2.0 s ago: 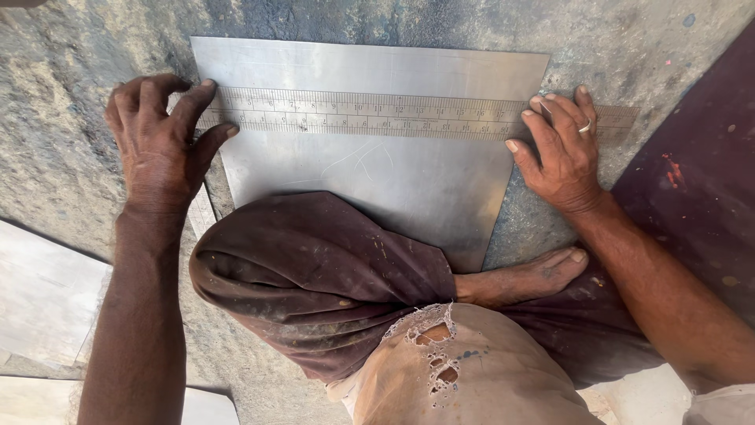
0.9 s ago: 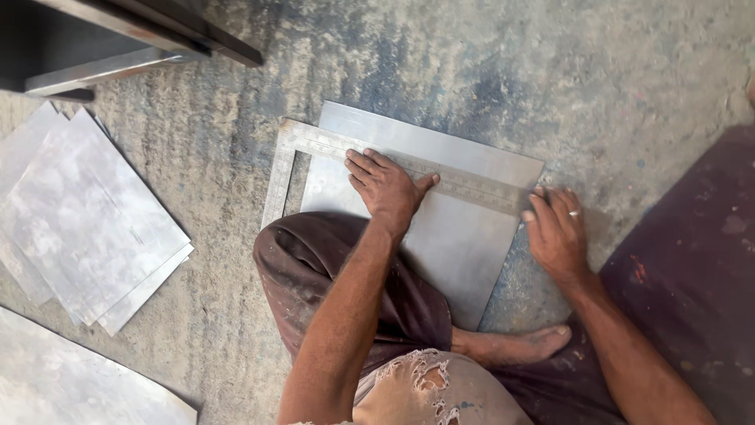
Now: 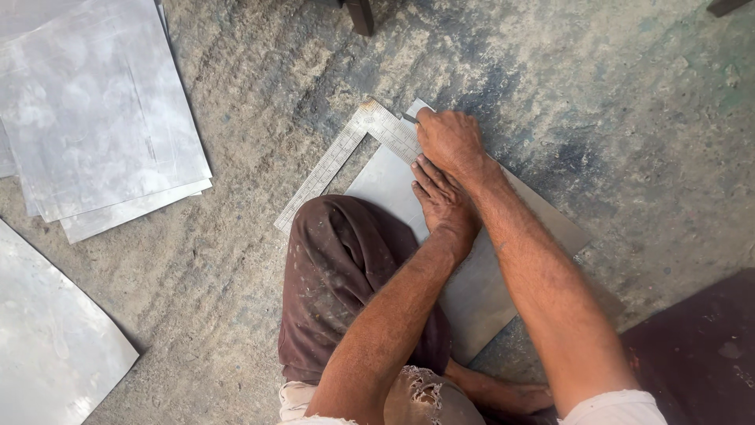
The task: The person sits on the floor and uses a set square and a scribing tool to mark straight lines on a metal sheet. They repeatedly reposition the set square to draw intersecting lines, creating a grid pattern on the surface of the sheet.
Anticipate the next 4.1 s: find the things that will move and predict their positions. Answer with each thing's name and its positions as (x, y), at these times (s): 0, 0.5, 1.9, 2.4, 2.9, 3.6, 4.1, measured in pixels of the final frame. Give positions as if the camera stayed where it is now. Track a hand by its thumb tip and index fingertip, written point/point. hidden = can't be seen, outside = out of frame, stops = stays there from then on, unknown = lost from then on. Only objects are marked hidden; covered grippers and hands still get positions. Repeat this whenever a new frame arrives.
steel L-shaped set square: (401, 139) (398, 139) (471, 201) (472, 187) (472, 187) (540, 103) (471, 178)
thin dark scribing tool: (412, 119) (407, 122) hidden hidden hidden (683, 183) (607, 274)
square metal sheet: (478, 254) (478, 254) (468, 243) (500, 195) (520, 156) (502, 176) (502, 176)
left hand: (476, 199)/(440, 160) (471, 205)/(444, 163) (478, 214)/(430, 165) (495, 183)/(450, 125) (519, 164)/(474, 103) (425, 75)/(404, 55) (371, 153)/(352, 131)
right hand: (420, 125)/(427, 129) (417, 123)/(425, 132) (539, 270)/(552, 248) outside (525, 199)/(554, 181) (631, 210)/(665, 188) (566, 298)/(593, 275)

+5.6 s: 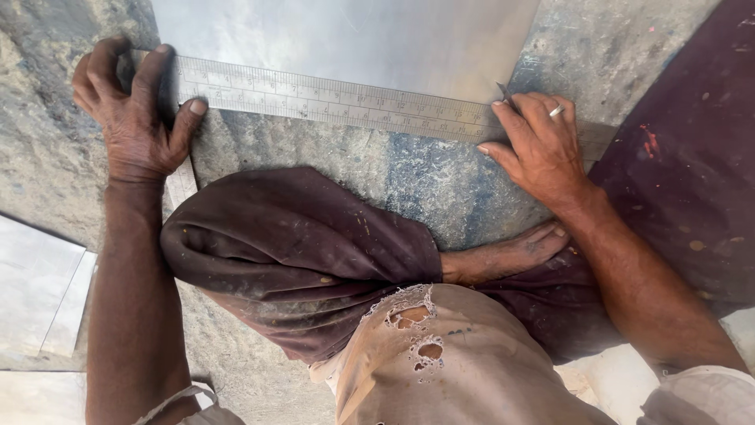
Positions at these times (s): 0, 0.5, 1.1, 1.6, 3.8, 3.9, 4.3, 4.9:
thin dark scribing tool: (506, 97) (515, 92) (513, 91) (515, 89) hidden hidden (494, 82) (509, 93)
left hand: (206, 107)/(169, 58) (206, 105)/(172, 55) (207, 104)/(169, 53) (204, 102)/(171, 50) outside outside (216, 94)/(177, 44) (267, 99)/(203, 91)

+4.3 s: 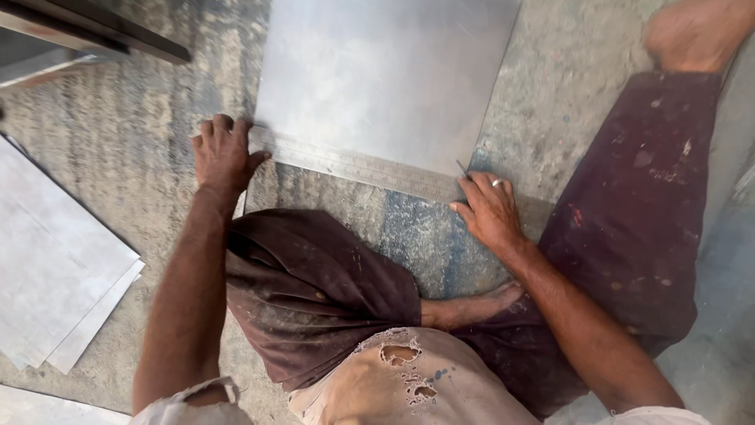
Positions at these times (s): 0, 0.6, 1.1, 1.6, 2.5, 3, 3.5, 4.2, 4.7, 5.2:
steel L-shaped set square: (357, 168) (361, 170) (362, 171) (363, 170) (352, 157) (354, 160) (356, 159) (358, 164) (364, 171) (360, 184)
thin dark scribing tool: (464, 171) (472, 176) (474, 175) (477, 174) (275, 112) (265, 114) (260, 113) (390, 149) (489, 175) (476, 195)
left hand: (271, 158)/(256, 127) (303, 165)/(263, 157) (347, 171)/(265, 146) (350, 173)/(268, 146) (360, 160)/(286, 133) (358, 159)/(288, 131) (359, 159)/(288, 132) (355, 165)/(277, 142) (298, 167)/(260, 135) (262, 182)/(248, 141)
right hand: (455, 209)/(464, 182) (459, 214)/(468, 185) (461, 213)/(471, 183) (463, 213)/(473, 183) (295, 115)/(274, 103) (285, 115)/(268, 106) (279, 117)/(264, 106) (503, 193)/(463, 166) (490, 200)/(481, 179) (463, 234)/(471, 201)

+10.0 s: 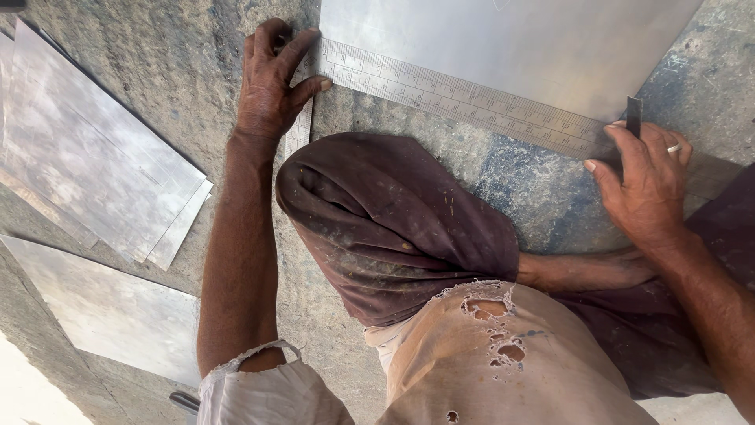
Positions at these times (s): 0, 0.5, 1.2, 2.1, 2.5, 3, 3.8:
steel L-shaped set square: (454, 98) (454, 99) (450, 101) (456, 102) (456, 100) (448, 86) (357, 61)
thin dark scribing tool: (634, 117) (634, 115) (625, 120) (623, 120) (642, 119) (394, 26) hidden
left hand: (333, 88)/(318, 35) (332, 88)/(318, 35) (329, 95)/(315, 40) (330, 97)/(308, 32) (465, 110)/(386, 74) (479, 105)/(400, 72) (474, 96)/(411, 66)
right hand: (588, 166)/(612, 140) (588, 167)/(612, 140) (582, 167)/(605, 132) (583, 172)/(606, 130) (650, 139)/(666, 97) (416, 38)/(400, 10) (347, 47)/(316, 22)

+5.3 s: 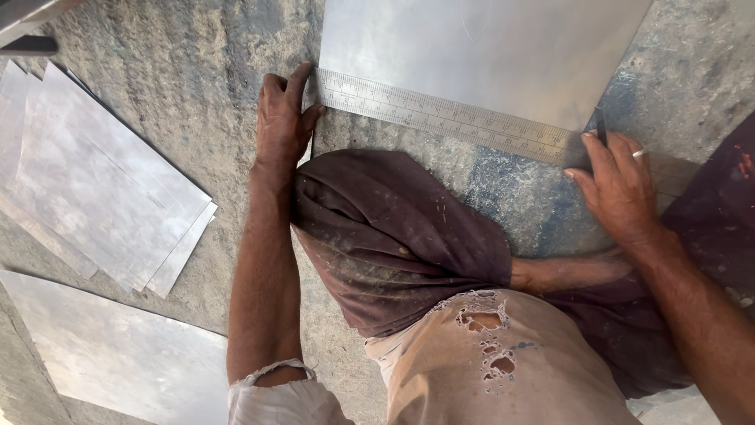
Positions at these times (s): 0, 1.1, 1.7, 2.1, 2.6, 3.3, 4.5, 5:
steel L-shaped set square: (444, 117) (440, 126) (437, 127) (433, 129) (433, 128) (438, 128) (445, 127) (440, 121)
thin dark scribing tool: (600, 126) (598, 139) (589, 139) (583, 140) (582, 141) (587, 138) (610, 128) (479, 87)
left hand: (321, 110)/(310, 64) (318, 119)/(315, 77) (313, 120)/(314, 79) (312, 120)/(315, 81) (312, 121)/(314, 81) (316, 119)/(315, 79) (382, 125)/(331, 91) (459, 133)/(386, 106)
right hand: (567, 176)/(587, 135) (567, 185)/(581, 149) (564, 186)/(576, 149) (559, 186)/(571, 151) (561, 185)/(572, 151) (562, 185)/(572, 148) (597, 158)/(594, 135) (493, 98)/(493, 91)

